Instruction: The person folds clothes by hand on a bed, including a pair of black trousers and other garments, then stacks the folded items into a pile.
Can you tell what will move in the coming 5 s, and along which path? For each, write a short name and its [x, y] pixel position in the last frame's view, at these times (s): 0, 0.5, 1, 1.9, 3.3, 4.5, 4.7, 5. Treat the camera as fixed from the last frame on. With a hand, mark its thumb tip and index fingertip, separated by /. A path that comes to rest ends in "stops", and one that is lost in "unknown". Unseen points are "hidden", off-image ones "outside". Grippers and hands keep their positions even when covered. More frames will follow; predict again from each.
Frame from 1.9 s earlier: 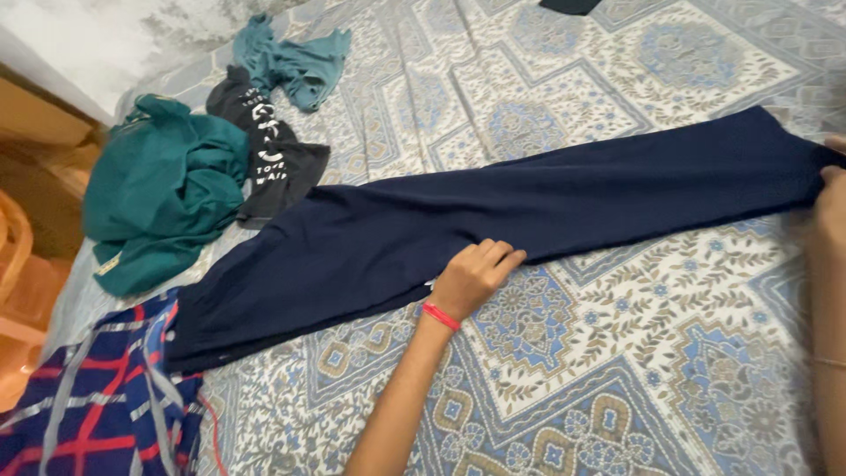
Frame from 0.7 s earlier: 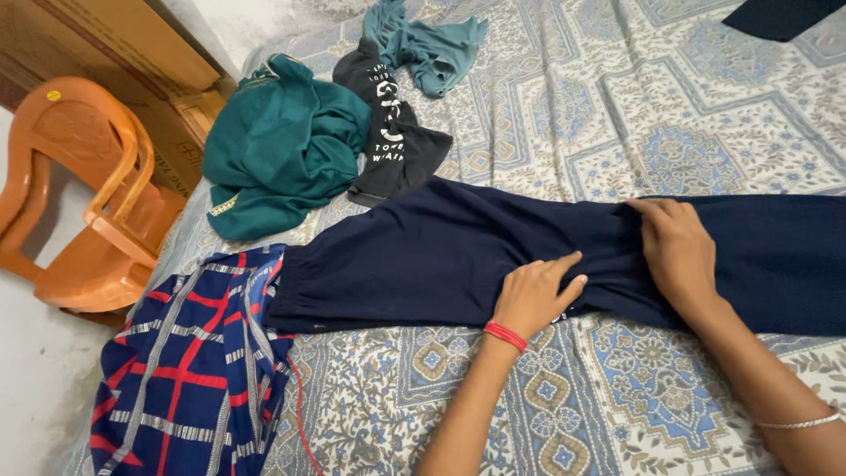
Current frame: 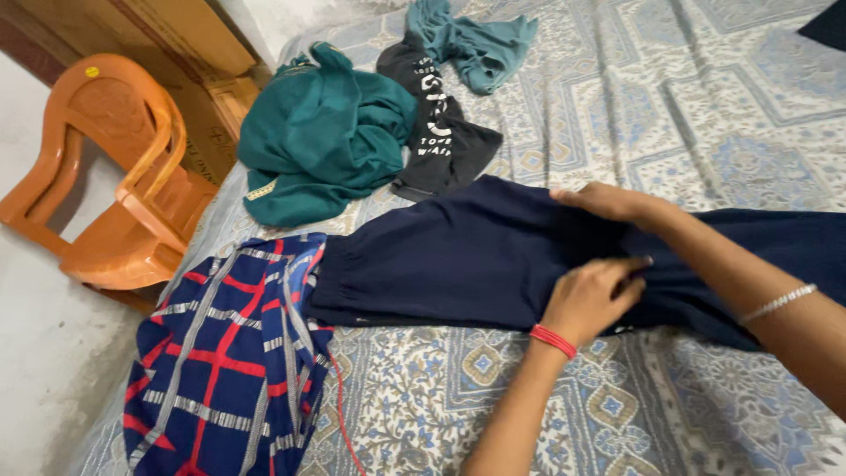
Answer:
navy blue trousers: [621, 268] [577, 264] [567, 264] [613, 267] [588, 277] [678, 281] [699, 294] [692, 293]
left hand: [635, 278]/[638, 259] [528, 233]/[500, 209] [530, 235]/[500, 209] [570, 272]/[550, 233] [328, 336]/[347, 308] [670, 285]/[666, 247] [722, 291]/[711, 247] [723, 297]/[709, 249]
right hand: [555, 196]/[572, 208] [502, 157]/[499, 181] [495, 169]/[491, 166] [590, 194]/[590, 186] [547, 350]/[535, 323] [800, 236]/[796, 229] [786, 243]/[787, 234] [795, 247]/[799, 239]

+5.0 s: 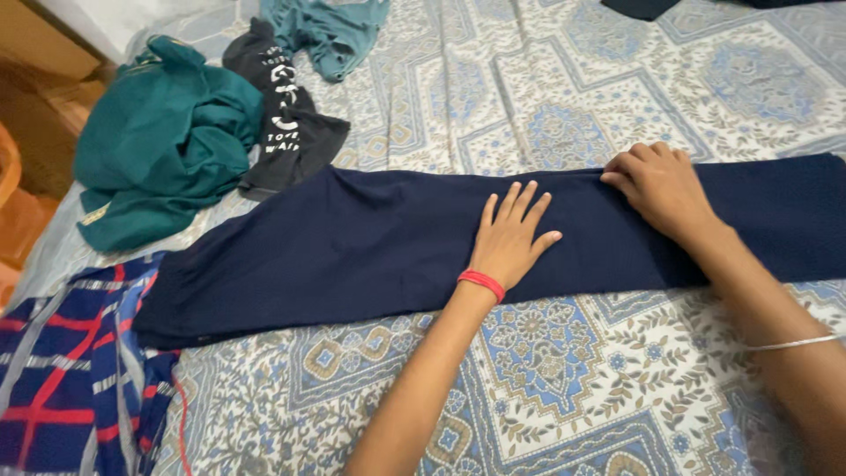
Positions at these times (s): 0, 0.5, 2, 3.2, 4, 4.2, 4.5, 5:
navy blue trousers: [542, 235] [529, 238] [542, 231] [447, 232] [349, 255] stops
left hand: [560, 235]/[546, 194] [565, 239]/[555, 197] [588, 169]/[583, 162] [361, 193]/[381, 208] [199, 277]/[208, 256] [197, 285]/[189, 268] [184, 292]/[153, 287] [210, 267]/[183, 270]
right hand: [613, 179]/[618, 172] [749, 163]/[758, 160] [762, 167]/[768, 167] [356, 255]/[357, 218] [353, 252]/[354, 229] [396, 231]/[403, 204] [451, 215]/[474, 191] [449, 219]/[451, 210]

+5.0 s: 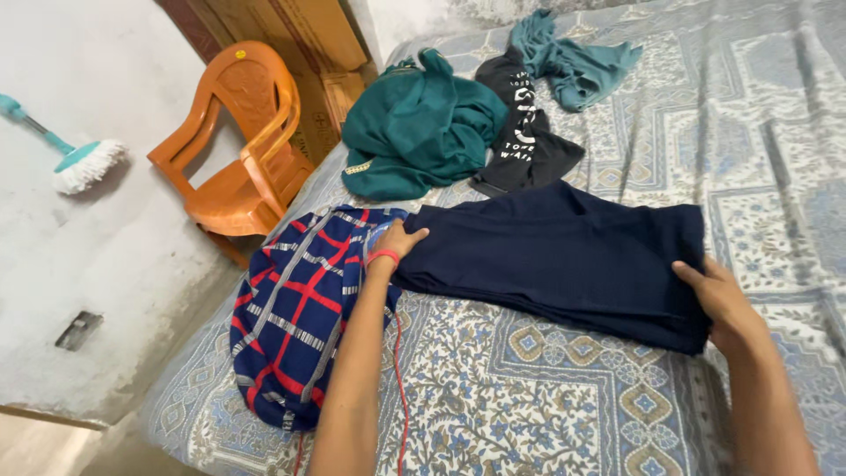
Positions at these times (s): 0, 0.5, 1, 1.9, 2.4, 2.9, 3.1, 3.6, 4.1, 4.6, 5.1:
navy blue trousers: [555, 260] [669, 250] [824, 287] [835, 302] [813, 312] [814, 314] [821, 318] [817, 308] [832, 313] [799, 318] [821, 318]
left hand: [427, 230]/[401, 225] [493, 198]/[480, 192] [613, 219]/[586, 201] [684, 257]/[671, 222] [841, 285]/[831, 239] [832, 282]/[820, 239] [831, 279]/[817, 243] [797, 260]/[800, 243] [808, 294]/[810, 291] [792, 244]/[787, 242] [734, 241]/[719, 225]
right hand: [677, 265]/[676, 258] [843, 235]/[837, 228] outside outside outside outside [815, 235]/[822, 191] [836, 239]/[823, 225] [843, 245]/[824, 231] [829, 257]/[831, 262] [839, 264]/[835, 251]

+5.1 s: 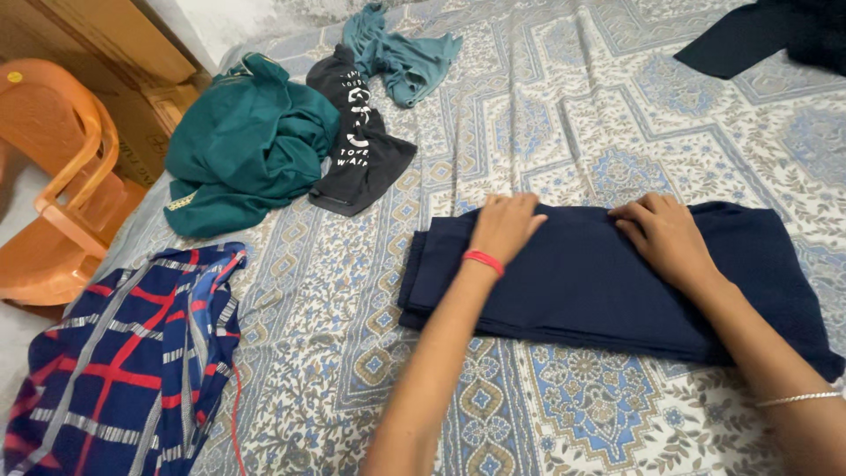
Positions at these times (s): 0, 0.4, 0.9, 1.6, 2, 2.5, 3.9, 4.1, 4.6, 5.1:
navy blue trousers: [615, 278] [598, 279] [576, 272] [661, 287] [672, 290] [663, 283] [648, 276] [651, 274] [644, 290] [672, 282]
left hand: [543, 219]/[530, 206] [451, 222]/[437, 199] [436, 259]/[398, 252] [555, 205]/[548, 214] [558, 214]/[553, 200] [620, 258]/[583, 221] [549, 309]/[521, 291] [546, 298]/[521, 286] [538, 298]/[517, 274] [566, 296]/[544, 264]
right hand: [618, 228]/[614, 216] [583, 222]/[590, 208] [485, 244]/[505, 207] [638, 205]/[583, 185] [627, 229]/[624, 194] [659, 220]/[652, 198] [539, 213]/[549, 199] [565, 251]/[584, 220] [595, 271]/[634, 243] [621, 253]/[633, 229]

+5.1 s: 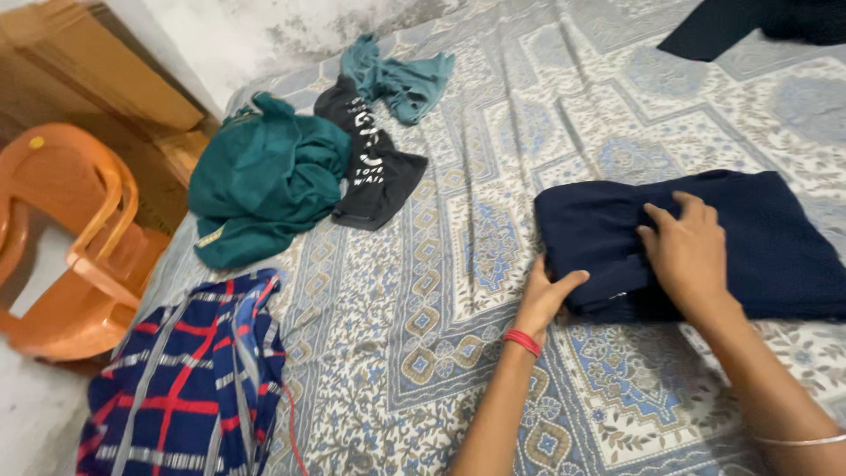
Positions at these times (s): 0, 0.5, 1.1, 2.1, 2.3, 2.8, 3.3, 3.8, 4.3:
navy blue trousers: [687, 247] [751, 245] [754, 243] [770, 244] [768, 247] [761, 261] [757, 257] [759, 273] [797, 247]
left hand: [588, 273]/[563, 248] [747, 219]/[697, 195] [838, 323]/[828, 264] outside outside [747, 237]/[720, 197] [685, 245]/[660, 214] [734, 261]/[732, 260] [766, 250]/[784, 244]
right hand: [635, 226]/[644, 203] [725, 241]/[707, 228] [840, 268]/[831, 253] [742, 174]/[726, 155] [807, 196]/[793, 172] [769, 236]/[775, 201] [808, 231]/[820, 203] outside/[833, 264] outside

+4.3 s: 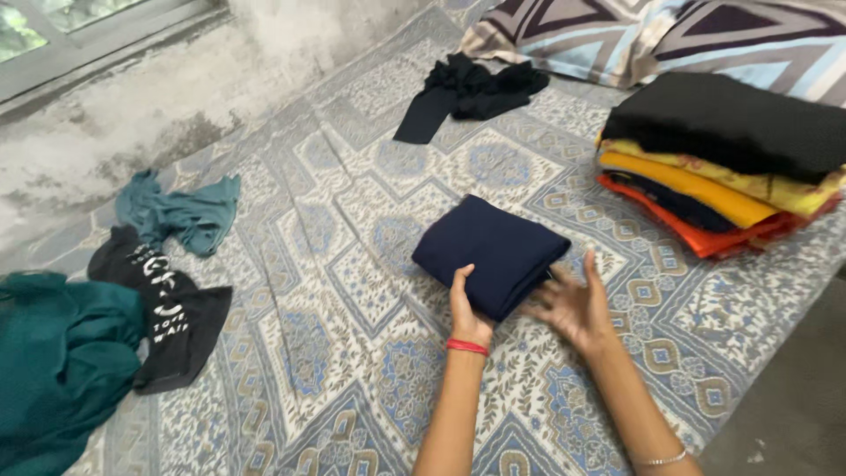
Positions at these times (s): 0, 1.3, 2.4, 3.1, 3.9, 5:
navy blue trousers: [489, 254] [723, 79] [708, 124] [723, 115] hidden hidden
black trousers: [473, 90] [473, 90] [473, 90] [473, 90] [473, 90] [477, 111]
left hand: [472, 263]/[485, 254] [671, 82]/[676, 73] [680, 118]/[671, 104] [639, 135]/[647, 97] [484, 189]/[477, 168] [470, 207]/[462, 179]
right hand: [590, 250]/[531, 262] [767, 93]/[764, 83] [683, 123]/[690, 107] [645, 120]/[661, 94] [485, 178]/[489, 158] [478, 205]/[475, 200]

